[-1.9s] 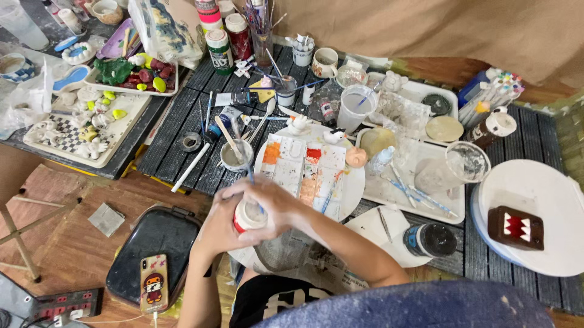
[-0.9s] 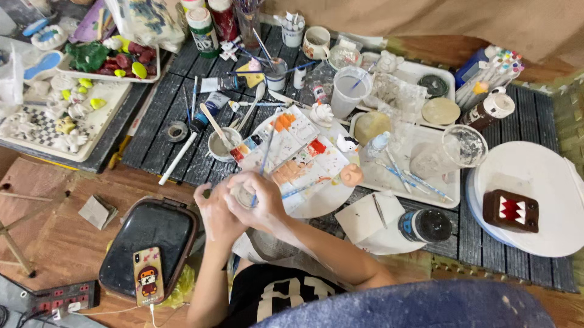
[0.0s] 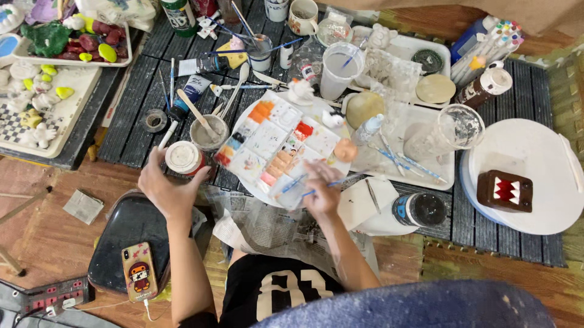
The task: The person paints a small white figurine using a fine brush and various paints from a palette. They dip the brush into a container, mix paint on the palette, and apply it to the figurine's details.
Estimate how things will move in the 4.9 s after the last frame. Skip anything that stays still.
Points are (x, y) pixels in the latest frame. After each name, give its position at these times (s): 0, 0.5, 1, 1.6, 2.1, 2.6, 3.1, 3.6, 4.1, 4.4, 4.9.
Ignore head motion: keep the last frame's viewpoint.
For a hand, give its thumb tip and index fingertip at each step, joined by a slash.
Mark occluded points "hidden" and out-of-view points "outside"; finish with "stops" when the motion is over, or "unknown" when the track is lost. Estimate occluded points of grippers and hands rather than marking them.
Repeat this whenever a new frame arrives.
fine blue paintbrush: (324, 188) (370, 192) (376, 187) (377, 188) (373, 189) (362, 184) (329, 144) (329, 153) (333, 149) (345, 145) (357, 117)
paint-stained rectangular palette: (278, 150) (284, 163) (287, 171) stops
white figurine: (300, 92) (238, 95) (234, 97) (229, 98) (227, 104) (235, 143) (264, 164) (285, 152) (289, 151) (300, 138) (317, 101)
round peach figurine: (345, 149) (326, 112) (311, 101) stops
left hand: (206, 168)/(157, 151) (238, 109)/(233, 88) (233, 111)/(225, 109) (231, 102)/(229, 87) (243, 118)/(228, 78) (245, 147)/(221, 121) (257, 162)/(257, 146) (261, 175)/(240, 145) (261, 176)/(249, 154) (244, 157)/(236, 139) (236, 103)/(240, 101)
right hand: (308, 177)/(309, 185) (340, 185)/(348, 189) (344, 179)/(351, 185) (345, 180)/(353, 184) (341, 182)/(348, 187) (321, 179)/(331, 184) (277, 171)/(301, 159) (301, 162)/(318, 154) (311, 160)/(321, 151) (317, 151)/(334, 148) (332, 121)/(345, 121)

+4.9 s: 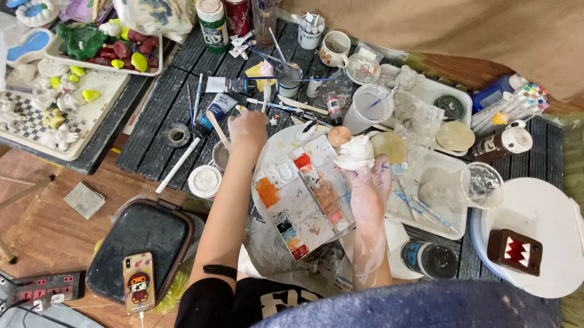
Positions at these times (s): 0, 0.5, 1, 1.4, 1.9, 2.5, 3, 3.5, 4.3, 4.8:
fine blue paintbrush: (385, 167) (385, 157) (382, 165) (379, 178) (382, 184) (373, 200) (378, 208) (383, 213) (387, 221) (400, 234)
white figurine: (354, 153) (356, 146) (350, 148) (347, 157) (336, 167) (326, 182) (324, 190) (332, 194) (342, 199) (366, 209)
left hand: (260, 124)/(263, 123) (270, 120)/(270, 121) (294, 113)/(290, 109) (321, 173)/(319, 158) (335, 190)/(330, 177) (320, 205)/(316, 191) (318, 212)/(311, 203) (325, 221)/(322, 203) (338, 225)/(336, 211) (292, 193)/(287, 186)
right hand: (360, 167)/(372, 168) (366, 159)/(373, 159) (352, 164)/(371, 167) (340, 171)/(366, 175) (332, 181)/(356, 186) (323, 193)/(345, 201) (322, 198)/(345, 207) (326, 202)/(348, 211) (338, 206)/(358, 216) (358, 222)/(379, 227)

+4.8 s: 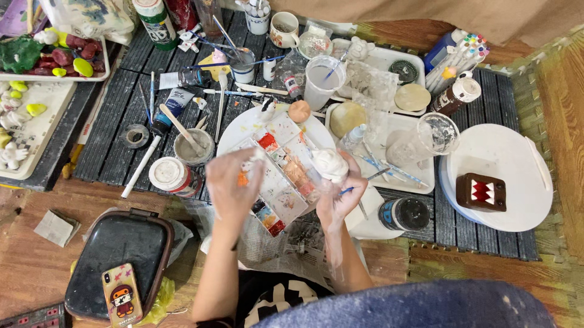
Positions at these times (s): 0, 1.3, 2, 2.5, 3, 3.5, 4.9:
fine blue paintbrush: (363, 181) (370, 169) (356, 161) (363, 156) (355, 147) (350, 157) (340, 169)
white figurine: (329, 165) (337, 156) (328, 146) (332, 144) (324, 135) (323, 134) (306, 156)
left hand: (259, 161)/(251, 154) (231, 106)/(222, 102) (234, 104)/(233, 102) (239, 89)/(237, 92) (243, 83)/(242, 80) (279, 126)/(285, 115) (286, 151)/(288, 131)
right hand: (324, 177)/(345, 180) (343, 172)/(356, 172) (331, 160)/(347, 160) (334, 154)/(350, 158) (324, 147)/(342, 150) (320, 151)/(340, 157) (310, 168)/(330, 169)

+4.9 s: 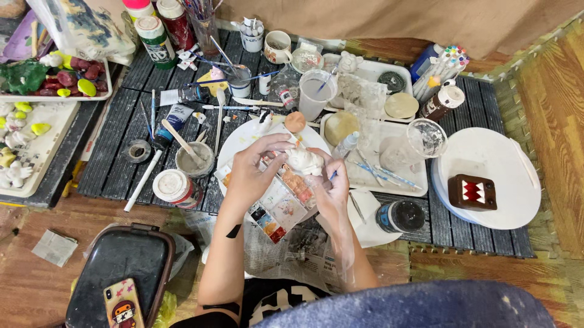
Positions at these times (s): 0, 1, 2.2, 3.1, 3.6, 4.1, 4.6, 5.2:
fine blue paintbrush: (336, 173) (335, 174) (359, 161) (369, 159) (365, 161) (331, 174) (314, 177) (277, 166)
white figurine: (304, 161) (303, 163) (328, 151) (336, 156) (332, 157) (298, 171) (277, 178) (237, 175)
left hand: (285, 157)/(286, 138) (282, 160)/(286, 147) (227, 110)/(226, 108) (231, 114)/(230, 112) (244, 101)/(244, 100) (246, 170)/(248, 165) (238, 183)/(240, 175) (205, 187)/(210, 178)
right hand: (308, 173)/(327, 173) (306, 176)/(326, 175) (328, 164)/(350, 165) (336, 164)/(358, 165) (334, 167)/(354, 167) (304, 182)/(322, 179) (281, 193)/(301, 186) (238, 195)/(262, 172)

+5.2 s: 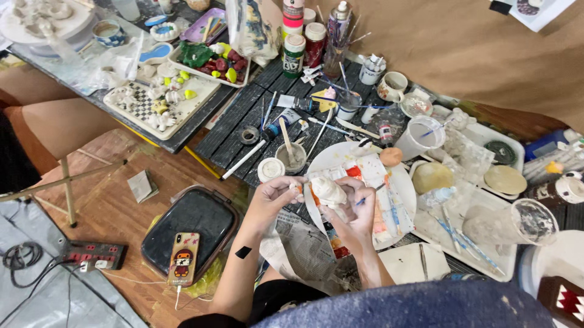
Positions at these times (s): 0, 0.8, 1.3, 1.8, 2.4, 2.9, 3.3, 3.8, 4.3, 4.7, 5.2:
fine blue paintbrush: (367, 196) (362, 182) (326, 151) (218, 95) (201, 78) (286, 83) (407, 207) (467, 266) (462, 248) (466, 254) (454, 251)
white figurine: (327, 190) (321, 182) (285, 168) (210, 122) (197, 103) (167, 99) stops
small white figurine with black spiky hair: (362, 147) (362, 147) (362, 147) (362, 147) (362, 147) (362, 147) (362, 147) (362, 147) (381, 146) (377, 146) (365, 139)
left hand: (296, 190)/(301, 184) (302, 182)/(305, 176) (264, 168)/(265, 161) (191, 120)/(187, 118) (178, 105)/(167, 93) (223, 150)/(217, 143) (320, 187)/(319, 178) (360, 166)/(352, 138) (373, 154)/(371, 137) (369, 155)/(366, 142) (360, 146)/(354, 135)
right hand: (322, 208)/(351, 196) (325, 194)/(348, 188) (287, 179)/(304, 162) (209, 125)/(210, 102) (195, 95)/(191, 76) (261, 126)/(266, 106) (376, 217)/(389, 216) (451, 285)/(441, 274) (464, 273)/(457, 254) (472, 268)/(462, 260) (454, 261)/(452, 257)

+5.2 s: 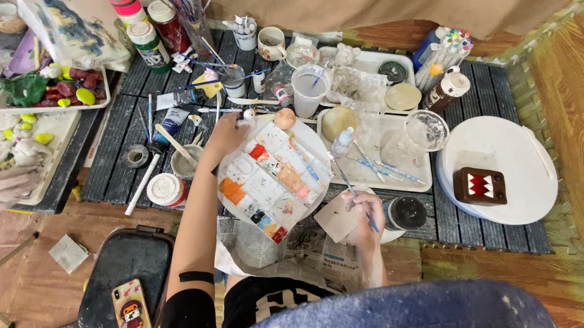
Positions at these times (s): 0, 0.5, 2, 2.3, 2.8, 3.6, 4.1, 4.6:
fine blue paintbrush: (356, 196) (341, 193) (328, 179) (313, 188) (319, 185) (316, 179) (317, 183) (301, 201)
small white figurine with black spiky hair: (247, 118) (246, 154) (240, 179) (240, 174) (239, 176) (228, 176) (213, 182) (209, 187)
left hand: (249, 125)/(241, 115) (253, 165)/(255, 162) (251, 191)/(252, 179) (251, 187)/(252, 181) (248, 188)/(250, 181) (241, 188)/(243, 181) (240, 190)/(228, 176) (240, 188)/(218, 178)
right hand: (358, 205)/(357, 201) (337, 189)/(338, 191) (332, 178)/(331, 179) (317, 186)/(315, 185) (322, 179)/(320, 179) (328, 179)/(319, 176) (317, 181)/(314, 179) (293, 201)/(297, 195)

